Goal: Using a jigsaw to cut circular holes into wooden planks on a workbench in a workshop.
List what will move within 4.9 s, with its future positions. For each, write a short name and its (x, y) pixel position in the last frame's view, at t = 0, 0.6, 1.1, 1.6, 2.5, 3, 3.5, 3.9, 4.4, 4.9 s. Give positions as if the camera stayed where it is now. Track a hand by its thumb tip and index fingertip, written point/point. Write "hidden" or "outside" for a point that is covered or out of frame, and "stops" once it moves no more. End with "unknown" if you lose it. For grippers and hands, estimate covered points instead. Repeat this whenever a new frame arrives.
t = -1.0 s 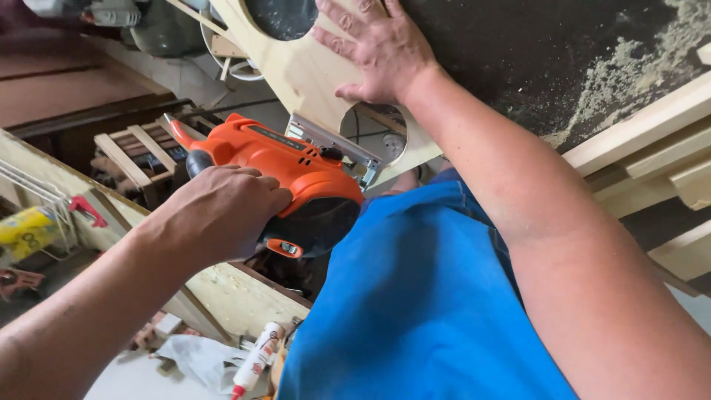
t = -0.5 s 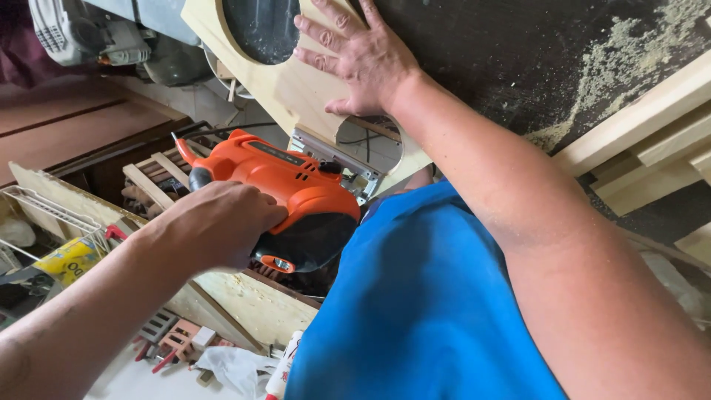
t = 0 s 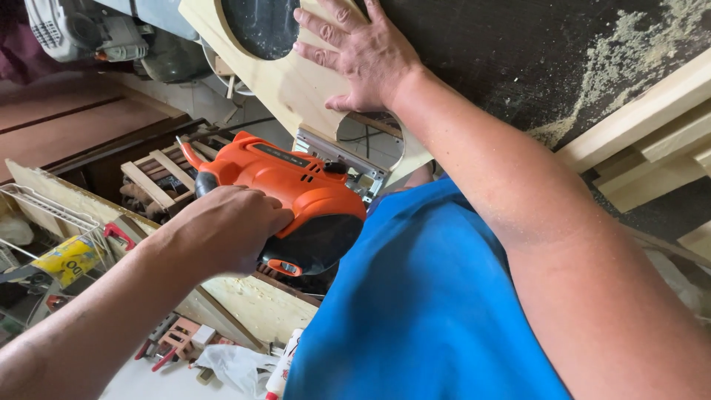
orange and black jigsaw: (289, 197) (290, 197) (293, 199) (296, 202) (300, 206) (294, 203) (298, 206) (301, 208) (297, 206) (279, 220)
left hand: (249, 237)/(261, 240) (249, 236)/(263, 240) (254, 244)/(270, 243) (258, 249)/(270, 248) (263, 252)/(276, 251) (254, 249)/(267, 249) (258, 251)/(269, 254) (258, 252)/(272, 255) (258, 251)/(273, 252) (237, 276)/(252, 271)

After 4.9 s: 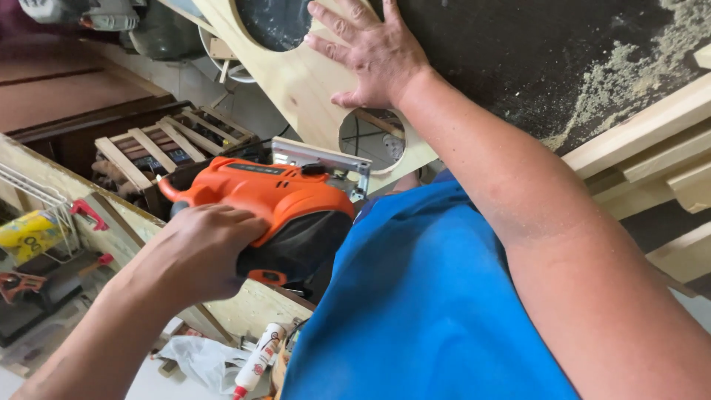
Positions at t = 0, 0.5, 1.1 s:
orange and black jigsaw: (278, 207) (236, 282) (247, 268)
wooden plank with round holes: (314, 79) (313, 86) (258, 105)
left hand: (230, 260)/(247, 255) (216, 340)/(214, 323) (256, 310)/(249, 302)
right hand: (334, 98)/(306, 34) (343, 126)/(350, 90) (329, 235)/(339, 225)

